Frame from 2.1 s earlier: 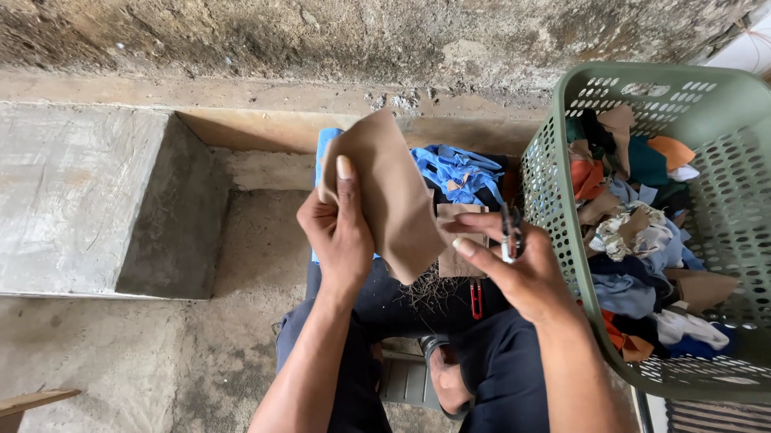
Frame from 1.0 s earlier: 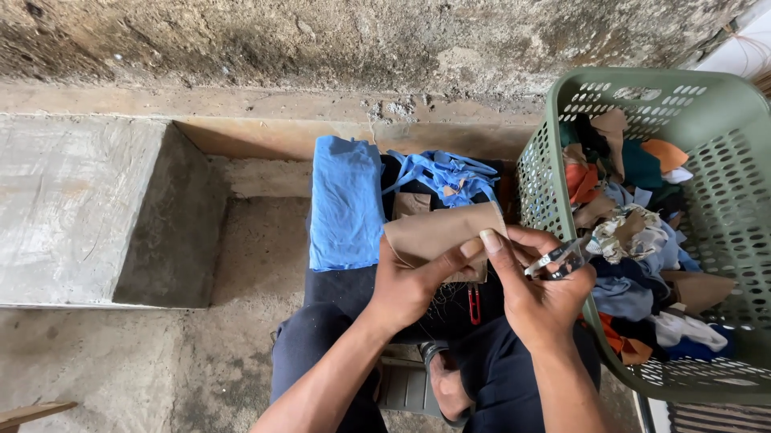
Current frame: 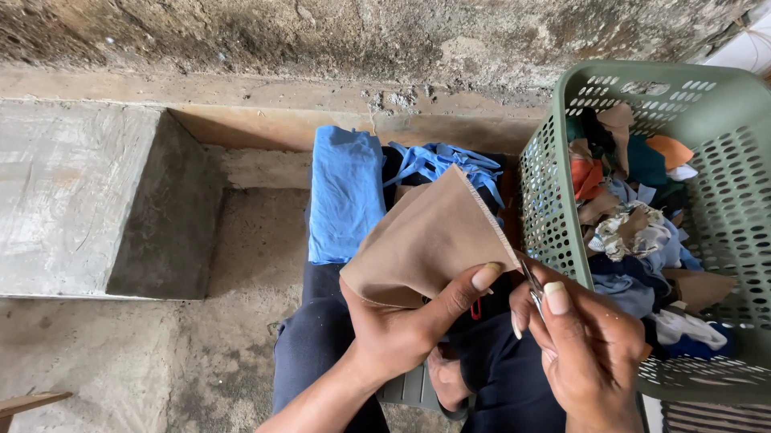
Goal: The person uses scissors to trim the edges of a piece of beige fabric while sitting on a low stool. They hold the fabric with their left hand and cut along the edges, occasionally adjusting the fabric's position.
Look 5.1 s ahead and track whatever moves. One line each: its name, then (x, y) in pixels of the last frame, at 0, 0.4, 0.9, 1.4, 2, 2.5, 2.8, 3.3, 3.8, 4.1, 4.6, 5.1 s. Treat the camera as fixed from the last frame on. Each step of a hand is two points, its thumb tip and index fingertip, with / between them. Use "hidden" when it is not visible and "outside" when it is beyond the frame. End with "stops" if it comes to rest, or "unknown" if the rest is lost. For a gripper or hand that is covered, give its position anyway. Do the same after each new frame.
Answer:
beige fabric piece: (431, 238) (441, 244) (447, 244) (447, 244) (447, 245) (448, 247) (448, 247) (450, 248) (451, 249) (451, 250) (455, 249) (459, 251)
left hand: (476, 271)/(450, 238) (492, 281)/(462, 230) (499, 284)/(465, 232) (497, 285)/(465, 239) (499, 285)/(460, 234) (499, 284)/(469, 250) (500, 286)/(469, 250) (499, 287)/(470, 281) (502, 287)/(471, 276) (498, 286)/(470, 286) (505, 291)/(476, 270) (508, 293)/(480, 273)
right hand: (553, 297)/(525, 260) (555, 303)/(529, 279) (556, 293)/(527, 339) (554, 295)/(522, 314) (556, 291)/(519, 301) (557, 292)/(559, 355) (556, 290)/(554, 351) (558, 292)/(563, 353) (558, 290)/(559, 351) (561, 289)/(547, 346) (560, 292)/(566, 352) (560, 291)/(554, 346)

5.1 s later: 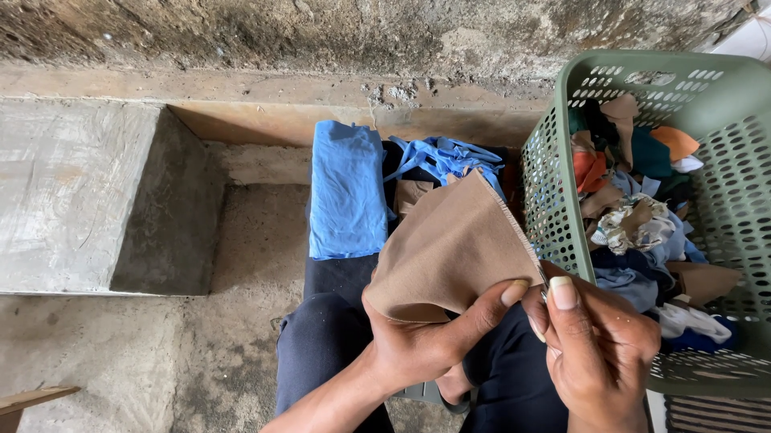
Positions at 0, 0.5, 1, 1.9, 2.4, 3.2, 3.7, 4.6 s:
beige fabric piece: (457, 245) (458, 245) (457, 246) (469, 252) (468, 252) (476, 256) (478, 256) (466, 252)
left hand: (506, 287)/(478, 268) (506, 285)/(470, 291) (503, 287)/(459, 312) (520, 294)/(487, 283) (520, 297)/(487, 282) (529, 304)/(498, 285) (529, 302)/(499, 295) (516, 297)/(489, 284)
right hand: (559, 286)/(553, 341) (558, 284)/(553, 340) (556, 287)/(535, 321) (564, 284)/(571, 348) (565, 284)/(558, 345) (569, 285)/(540, 293) (570, 281)/(556, 336) (567, 288)/(572, 350)

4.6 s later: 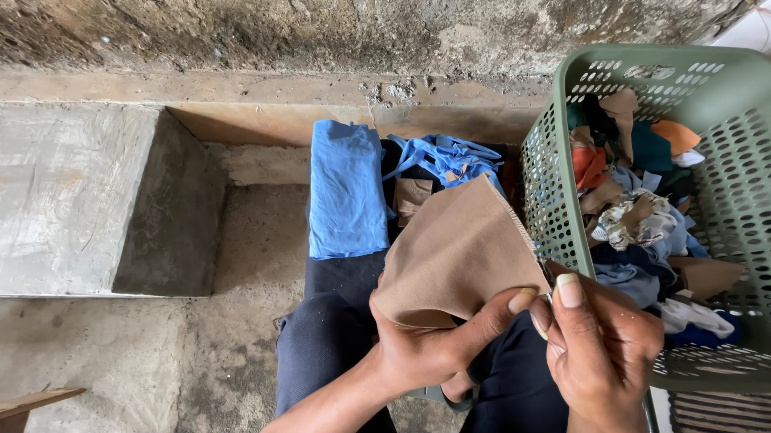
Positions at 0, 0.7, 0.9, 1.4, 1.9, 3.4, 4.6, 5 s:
beige fabric piece: (461, 250) (463, 251) (463, 251) (464, 251) (462, 252) (468, 252) (443, 215) (426, 214)
small metal thread scissors: (548, 279) (547, 277) (548, 277) (547, 278) (547, 276) (581, 295) (569, 301) (568, 304)
left hand: (512, 295)/(484, 282) (517, 291)/(479, 298) (517, 290)/(476, 305) (514, 292)/(480, 297) (517, 291)/(485, 288) (515, 298)/(483, 264) (496, 271)/(465, 286) (487, 270)/(450, 305)
right hand: (562, 285)/(568, 347) (560, 283)/(564, 346) (559, 280)/(562, 345) (563, 280)/(560, 345) (560, 275)/(557, 340) (536, 289)/(544, 275) (523, 279)/(527, 284) (526, 289)/(529, 289)

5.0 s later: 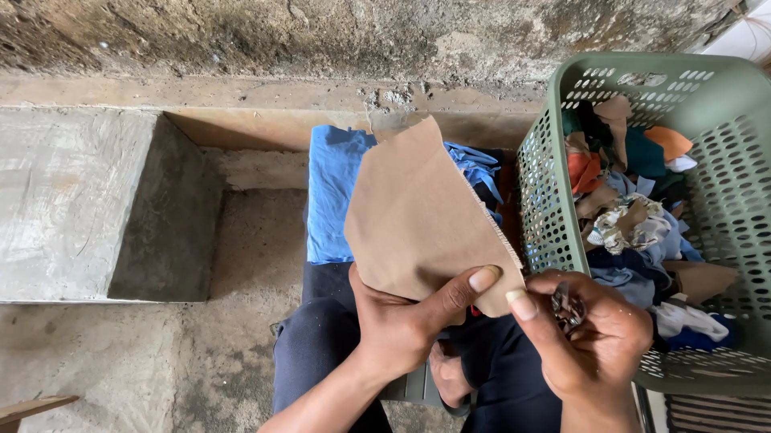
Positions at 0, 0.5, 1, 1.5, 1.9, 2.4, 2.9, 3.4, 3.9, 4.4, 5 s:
beige fabric piece: (424, 219) (419, 221) (416, 222) (415, 224) (416, 224) (416, 224) (415, 223) (427, 226) (428, 227) (428, 227) (443, 233)
small metal thread scissors: (565, 308) (533, 283) (528, 278) (527, 274) (528, 275) (528, 272) (529, 272) (532, 270) (533, 271) (540, 283) (565, 301)
left hand: (485, 275)/(449, 309) (479, 274)/(457, 266) (481, 269)/(452, 294) (484, 267)/(457, 298) (484, 269)/(450, 303) (484, 269)/(461, 300) (482, 271)/(462, 277) (489, 273)/(463, 291) (494, 274)/(452, 324) (494, 278)/(448, 326) (471, 272)/(444, 197)
right hand: (523, 293)/(526, 294) (553, 282)/(513, 249) (540, 283)/(511, 274) (540, 284)/(517, 262) (541, 283)/(520, 262) (539, 280)/(516, 279) (543, 281)/(516, 276) (542, 276)/(534, 328) (545, 276)/(528, 315) (561, 285)/(530, 256) (516, 286)/(524, 283)

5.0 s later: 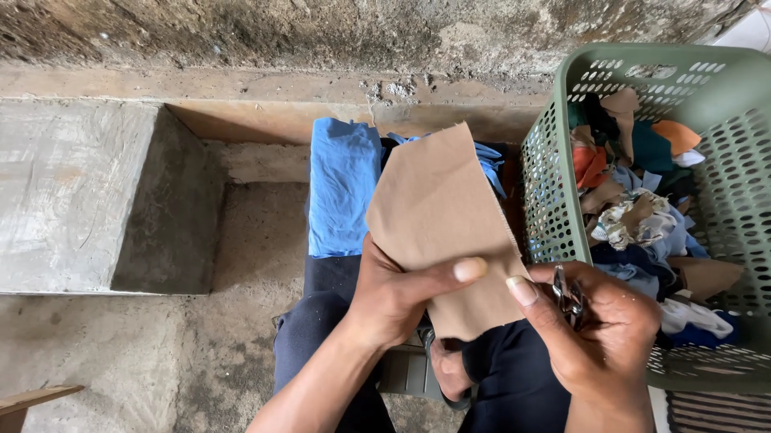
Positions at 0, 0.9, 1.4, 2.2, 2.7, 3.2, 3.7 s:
small metal thread scissors: (570, 298) (537, 274) (534, 269) stops
left hand: (474, 268)/(446, 191) (480, 267)/(444, 249) (480, 261)/(441, 249) (482, 267)/(435, 234) (479, 268)/(432, 230) (485, 270)/(444, 246) (487, 268)/(446, 249)
right hand: (519, 282)/(528, 280) (556, 274)/(532, 260) (552, 272)/(533, 311) (547, 272)/(517, 279) (553, 274)/(544, 326) (550, 271)/(563, 338) (548, 272)/(552, 329)

